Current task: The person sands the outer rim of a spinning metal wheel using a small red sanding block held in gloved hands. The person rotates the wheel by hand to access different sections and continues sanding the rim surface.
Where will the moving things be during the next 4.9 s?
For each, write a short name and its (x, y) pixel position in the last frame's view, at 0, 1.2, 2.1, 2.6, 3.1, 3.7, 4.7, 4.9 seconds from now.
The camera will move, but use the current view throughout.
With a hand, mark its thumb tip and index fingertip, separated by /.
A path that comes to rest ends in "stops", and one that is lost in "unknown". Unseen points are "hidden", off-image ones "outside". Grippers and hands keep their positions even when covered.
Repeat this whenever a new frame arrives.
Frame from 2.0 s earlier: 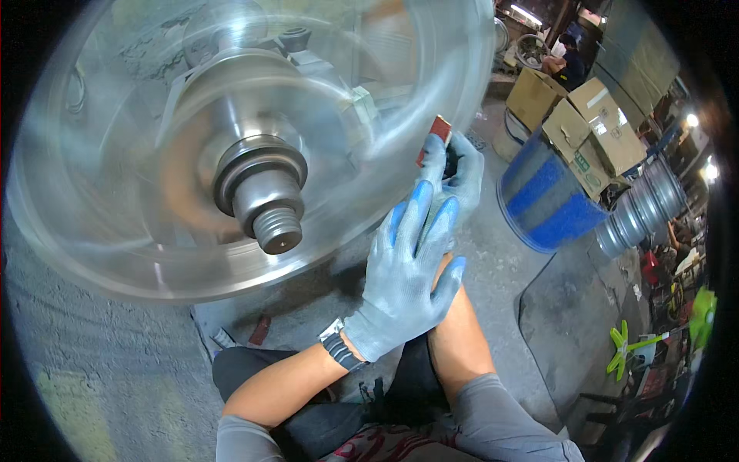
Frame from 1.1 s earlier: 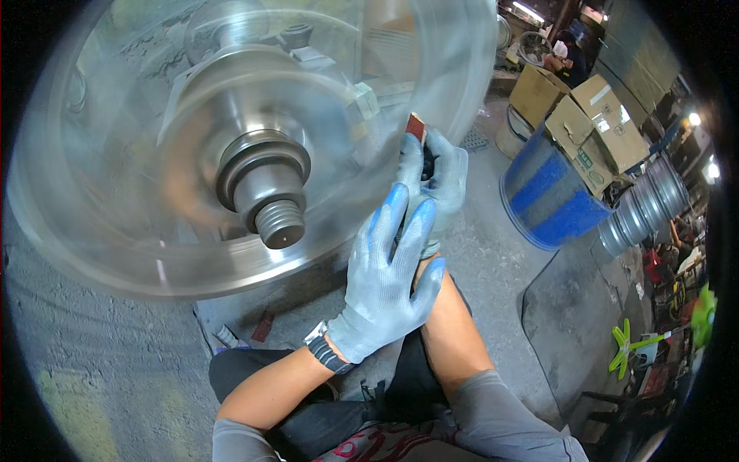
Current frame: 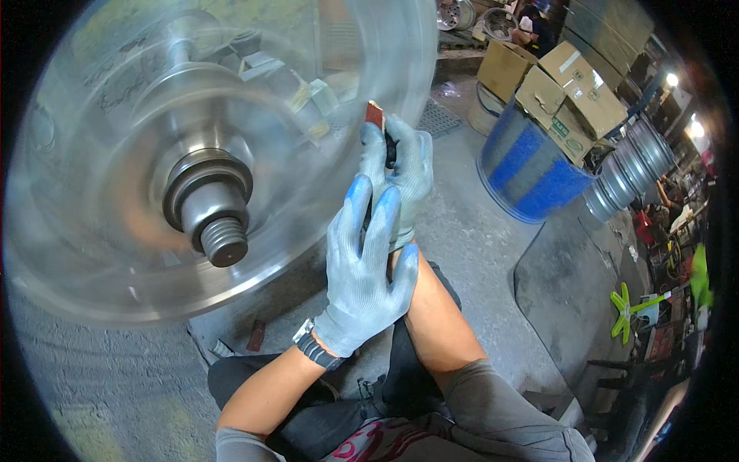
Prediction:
small red folded sandpaper: (374, 118) (413, 112) (426, 109) (421, 111) (410, 114) (395, 118) (361, 125) (354, 127)
left hand: (403, 250)/(386, 190) (432, 238)/(425, 175) unknown
right hand: (365, 136)/(377, 118) (406, 124)/(414, 112) (418, 118)/(426, 111) (415, 121)/(423, 112) (403, 125)/(412, 117) (389, 131)/(400, 119) (357, 142)/(366, 127) (350, 146)/(360, 129)

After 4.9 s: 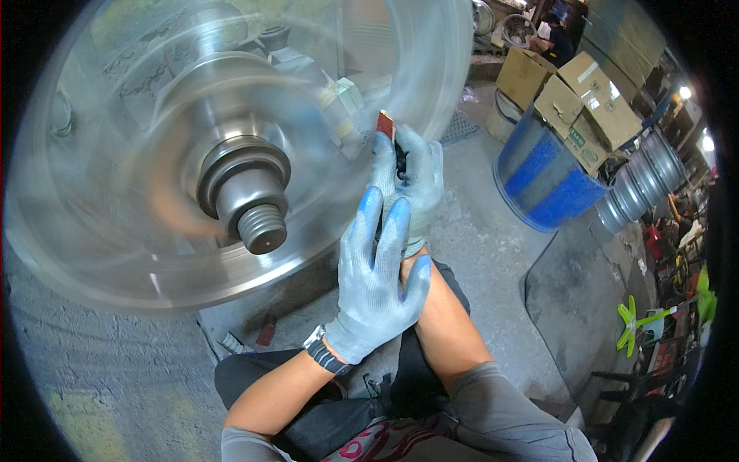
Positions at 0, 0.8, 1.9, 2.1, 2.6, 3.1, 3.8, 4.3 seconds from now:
small red folded sandpaper: (385, 127) (408, 121) (449, 114) (450, 113) (454, 112) (451, 114) (442, 117) (449, 114)
left hand: (416, 262)/(398, 201) (435, 254)/(422, 191) (463, 237)/(459, 172) (468, 235)/(461, 169) (471, 234)/(467, 168) (467, 234)/(463, 170) (459, 240)/(452, 174) (463, 237)/(458, 172)
right hand: (380, 145)/(390, 129) (401, 138)/(412, 126) (442, 126)/(451, 115) (446, 123)/(452, 115) (450, 122)/(457, 114) (446, 124)/(454, 116) (436, 125)/(444, 118) (445, 122)/(456, 116)

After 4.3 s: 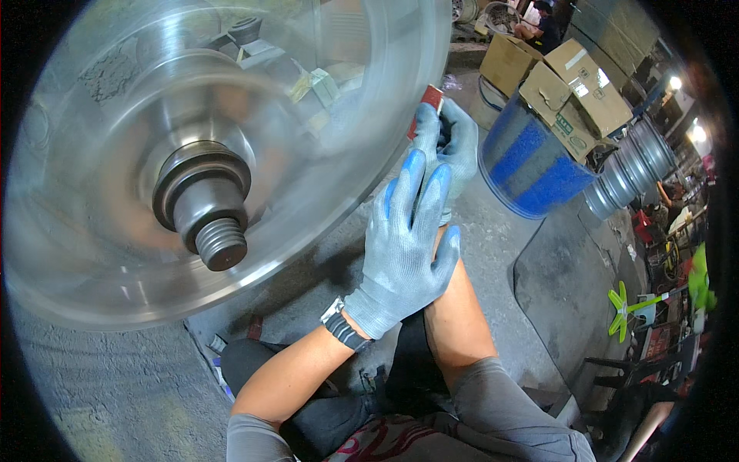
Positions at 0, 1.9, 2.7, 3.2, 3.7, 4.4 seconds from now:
small red folded sandpaper: (430, 103) (446, 117) (449, 119) (435, 110) (430, 96) (423, 99)
left hand: (447, 233)/(440, 165) (452, 254)/(459, 192) unknown
right hand: (425, 111)/(437, 105) (441, 120)/(468, 112) (439, 125)/(491, 109) (431, 119)/(447, 104) (421, 106)/(437, 90) (415, 110)/(430, 94)

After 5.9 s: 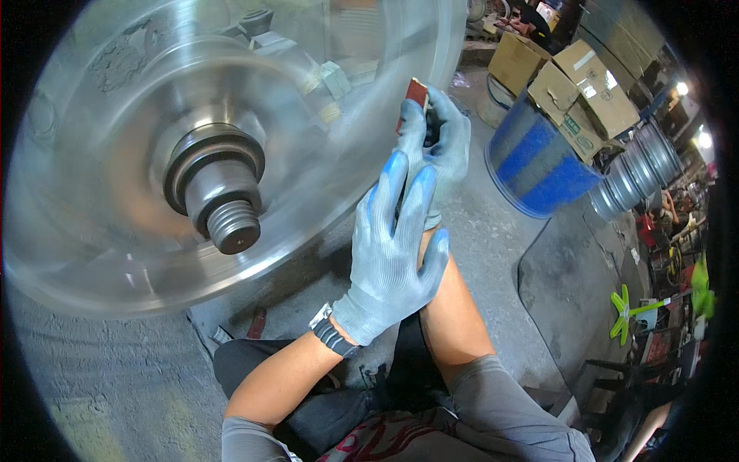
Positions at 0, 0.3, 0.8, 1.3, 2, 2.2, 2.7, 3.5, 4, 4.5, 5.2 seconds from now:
small red folded sandpaper: (415, 97) (409, 98) (399, 102) (387, 102) (370, 104) (376, 104) (398, 98) (423, 94) (436, 95) (444, 94) (431, 98)
left hand: (436, 235)/(424, 167) (431, 237)/(418, 170) (423, 243)/(408, 177) (418, 246)/(397, 178) (406, 250)/(379, 185) (409, 249)/(383, 183) unknown
right hand: (407, 110)/(422, 93) (401, 111)/(417, 93) (389, 114)/(405, 97) (379, 116)/(393, 96) (363, 120)/(373, 97) (368, 122)/(379, 97) (388, 113)/(403, 93) (415, 107)/(428, 91) (431, 104)/(443, 90) (437, 99)/(452, 93) (423, 110)/(436, 96)

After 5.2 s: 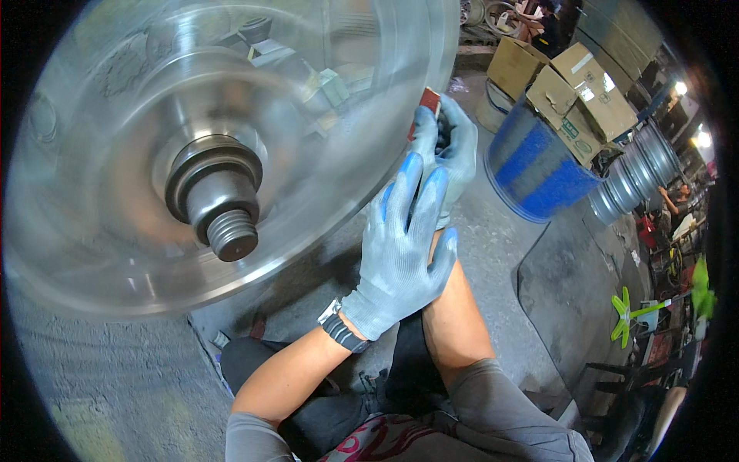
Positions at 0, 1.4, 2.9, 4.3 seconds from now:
small red folded sandpaper: (427, 105) (365, 116) (438, 105) (358, 117)
left hand: (443, 236)/(436, 168) (400, 257)/(371, 196) (453, 235)/(447, 163) (402, 261)/(376, 198)
right hand: (419, 117)/(432, 104) (361, 131)/(367, 109) (431, 113)/(442, 101) (359, 141)/(364, 109)

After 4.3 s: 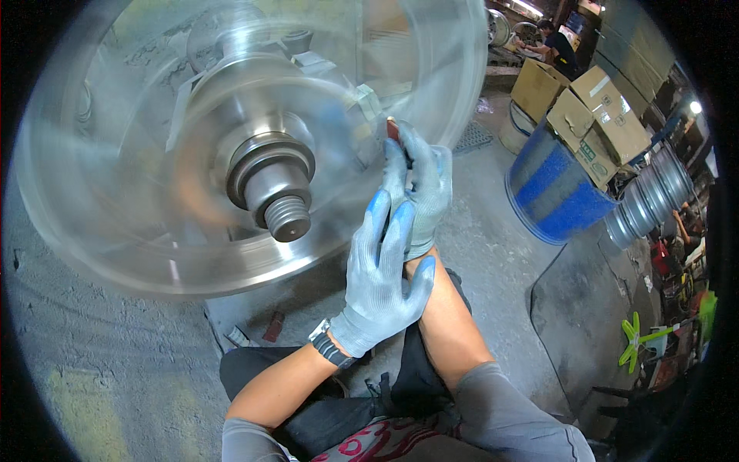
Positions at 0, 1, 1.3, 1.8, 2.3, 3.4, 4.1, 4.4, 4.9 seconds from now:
small red folded sandpaper: (393, 132) (478, 195) (460, 215) (445, 211) (437, 213) (413, 201) (455, 209) (428, 199) (431, 198)
left hand: (424, 264)/(405, 204) (463, 253)/(454, 203) (458, 243)/(447, 210) (442, 230)/(426, 238) (438, 228)/(436, 216) (393, 225)/(395, 209) (453, 232)/(443, 207) (422, 220)/(420, 216) (415, 222)/(417, 229)
right hand: (392, 153)/(399, 125) (509, 190)/(479, 160) (483, 217)/(461, 187) (452, 208)/(451, 195) (457, 209)/(449, 194) (406, 208)/(418, 207) (476, 199)/(462, 185) (448, 198)/(433, 177) (435, 204)/(427, 196)

